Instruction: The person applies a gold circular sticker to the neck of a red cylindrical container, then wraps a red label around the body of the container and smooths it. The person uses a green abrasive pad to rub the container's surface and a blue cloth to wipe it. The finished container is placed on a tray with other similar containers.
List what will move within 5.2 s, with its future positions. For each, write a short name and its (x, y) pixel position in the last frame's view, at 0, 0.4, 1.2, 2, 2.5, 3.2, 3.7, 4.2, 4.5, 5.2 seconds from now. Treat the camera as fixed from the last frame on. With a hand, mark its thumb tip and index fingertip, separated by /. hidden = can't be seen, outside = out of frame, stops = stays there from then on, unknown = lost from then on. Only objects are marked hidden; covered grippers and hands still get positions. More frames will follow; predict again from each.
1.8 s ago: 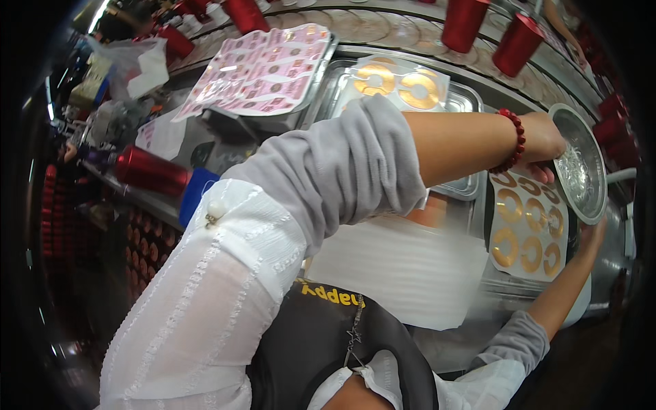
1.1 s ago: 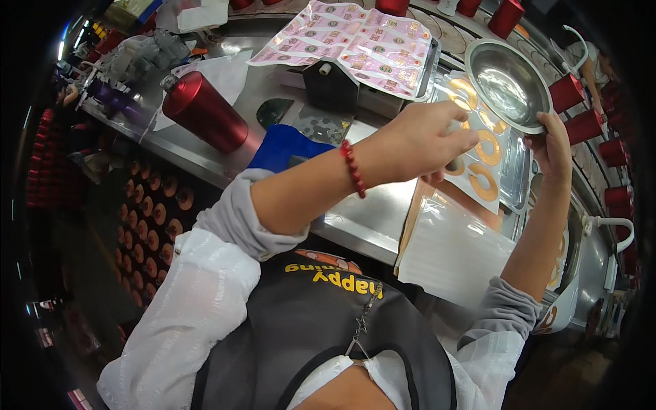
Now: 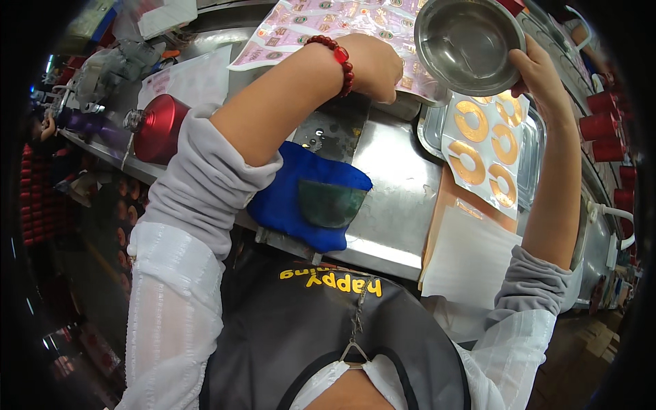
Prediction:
steel bowl: (469, 44) (447, 6) (573, 167) (609, 238) (609, 246) (607, 244) (603, 246) (602, 253) (603, 259) (599, 258)
left hand: (382, 88)/(379, 81) (389, 92)/(388, 84) (558, 152)/(556, 156) (606, 224)/(602, 227) (607, 229)/(602, 234) (605, 229)/(601, 231) (601, 221)/(599, 229) (602, 226)/(600, 234) (604, 231)/(602, 238) (602, 224)/(599, 229)
right hand: (510, 50)/(501, 40) (500, 17)/outside (588, 206)/(575, 199) (582, 210)/(578, 213) (577, 209)/(574, 212) (574, 217)/(572, 219) (571, 230)/(569, 230) (566, 247)/(563, 247) (562, 251)/(561, 250) (560, 245)/(558, 245)

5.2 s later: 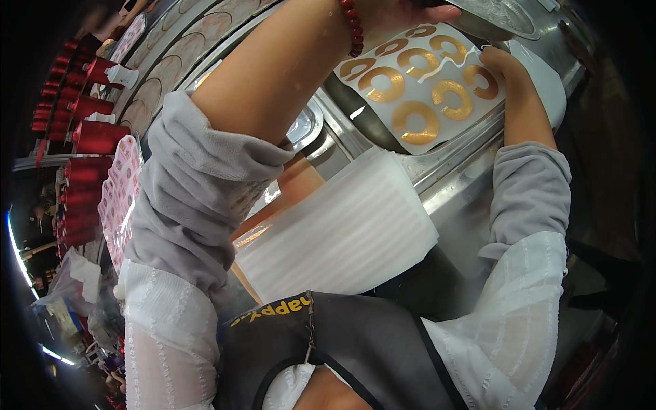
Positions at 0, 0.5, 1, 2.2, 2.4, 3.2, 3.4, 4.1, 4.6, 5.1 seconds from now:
steel bowl: (492, 16) (495, 22) (494, 25) outside outside (326, 3) (285, 20) hidden hidden hidden
full sheet of gold ring decals: (420, 85) (419, 85) (422, 86) (413, 88) (414, 87) (421, 87) (419, 87) (307, 103) (211, 135) (219, 138)
left hand: outside outside outside outside outside (230, 16)/(242, 18) (193, 41)/(203, 43) (79, 183)/(83, 188) (68, 228)/(71, 218) (81, 220)/(86, 213)
right hand: (479, 58)/(479, 59) (478, 58)/(479, 58) (478, 56)/(481, 56) (452, 18)/(457, 19) (449, 18)/(454, 18) (484, 55)/(487, 57) (479, 47)/(482, 48) unknown

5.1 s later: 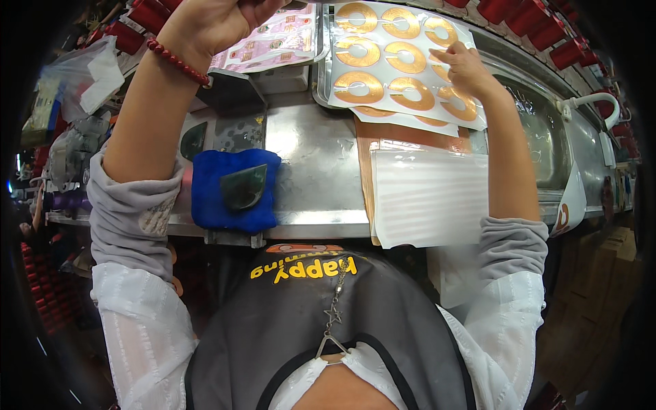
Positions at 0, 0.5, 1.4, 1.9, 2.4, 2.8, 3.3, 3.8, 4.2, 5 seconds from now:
steel bowl: hidden (359, 7) (383, 2) (378, 8) (363, 12) (339, 13) (320, 21) (288, 29) (298, 24) (327, 9)
mostly used sheet of gold ring decals: (571, 200) (571, 200) (571, 200) (571, 200) (569, 186) (563, 200) (587, 205) (534, 28) (395, 83) (395, 83)
left hand: outside outside outside (347, 2)/(348, 10) (326, 9)/(329, 13) (292, 14)/(296, 19) (267, 23)/(273, 28) (225, 22)/(231, 21) (256, 40)/(263, 41) (133, 190)/(160, 171)
right hand: (459, 73)/(436, 52) (453, 77)/(437, 60) (458, 71)/(450, 64) (490, 87)/(480, 72) (574, 195)/(581, 187) (568, 230)/(562, 236) (610, 221)/(605, 217) unknown

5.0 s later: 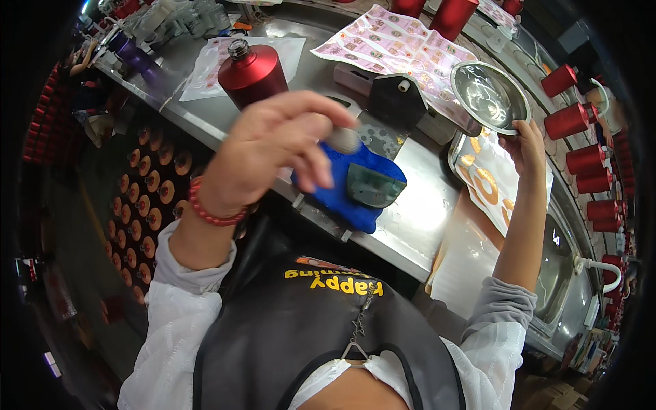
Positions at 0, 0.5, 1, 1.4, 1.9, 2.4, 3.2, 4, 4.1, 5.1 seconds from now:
steel bowl: (490, 97) (485, 88) (485, 83) (485, 85) (476, 79) (477, 72) (467, 77) (448, 67) (448, 68) (440, 60)
full sheet of pink label decals: (395, 53) (395, 53) (393, 51) (405, 66) (402, 68) (401, 68) (389, 50) (383, 51) (383, 51) (365, 44)
small gray wad: (343, 140) (204, 67) (353, 4) (372, 12) (380, 2) (382, 2) (363, 42) (370, 45) (370, 45) (336, 32)
left hand: (321, 117)/(344, 123) (195, 64)/(202, 61) (347, 21)/(364, 23) (366, 29)/(375, 31) (375, 21)/(390, 21) (378, 25)/(381, 26) (349, 58)/(360, 66) (355, 60)/(370, 70) (355, 60)/(371, 71) (327, 50)/(343, 55)
right hand: (514, 120)/(512, 117) (508, 111)/(510, 110) (507, 106)/(507, 103) (509, 107)/(508, 104) (500, 100)/(499, 92) (500, 92)/(499, 85) (495, 95)/(492, 86) (479, 83)/(476, 72) (480, 82)/(477, 72) (474, 75)/(470, 63)

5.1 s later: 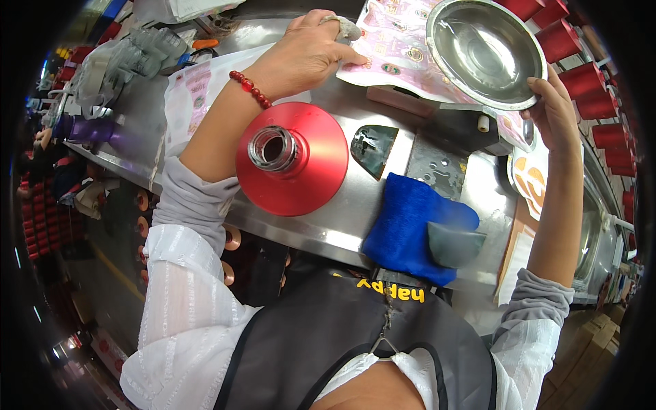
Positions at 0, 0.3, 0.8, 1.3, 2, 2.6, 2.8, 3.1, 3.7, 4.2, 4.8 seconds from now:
steel bowl: (486, 53) (507, 67) (559, 125) (570, 143) (570, 157) (571, 184) (572, 186) (573, 196) (582, 230) (599, 229) (591, 164)
full sheet of pink label decals: (398, 43) (448, 56) (448, 56) (448, 56) (446, 56) (450, 53) (450, 53) (446, 53) (435, 44) stops
small gray wad: (345, 28) (340, 25) (268, 24) (257, 76) (353, 35) (367, 43) (372, 46) (365, 49) (262, 21) hidden hidden
left hand: (341, 56)/(364, 58) (325, 51)/(359, 48) (271, 50)/(296, 32) (236, 91)/(255, 68) (358, 69)/(366, 55) (360, 73)/(385, 67) (362, 70)/(385, 67) (347, 70)/(372, 68) (260, 42)/(261, 7) (192, 164)/(199, 142) (171, 145)/(172, 135)
right hand: (532, 79)/(520, 58) (543, 91)/(534, 71) (576, 149)/(573, 128) (576, 164)/(575, 142) (576, 176)/(575, 163) (571, 209)/(573, 196) (571, 210)/(572, 198) (572, 218)/(573, 207) (571, 238)/(572, 233) (589, 233)/(589, 232) (587, 173)/(582, 170)

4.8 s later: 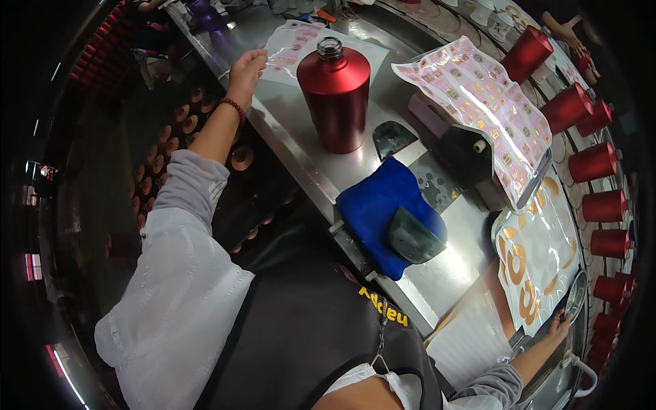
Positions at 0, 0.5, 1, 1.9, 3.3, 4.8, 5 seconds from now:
mostly used sheet of pink label decals: (308, 51) (319, 55) (304, 56) (350, 6) (486, 112) stops
red cylindrical bottle: (335, 97) (335, 97) (335, 97) (335, 97) (335, 97) (351, 127) (350, 123)
dark green scraper pad: (414, 237) (414, 237) (414, 237) (414, 237) (414, 237) (442, 235) (504, 279)
small gray wad: hidden hidden hidden hidden (343, 17) (384, 71) (384, 71)
left hand: (262, 55)/(267, 51) (275, 50)/(265, 48) (276, 47)/(274, 48) outside (319, 48)/(364, 26) (354, 92)/(376, 92) (344, 96)/(372, 93)
right hand: (568, 311)/(564, 307) (565, 321)/(561, 313) (566, 320)/(558, 313) (593, 299)/(596, 291) (401, 142)/(413, 129) (446, 253)/(457, 223) (523, 271)/(522, 249)

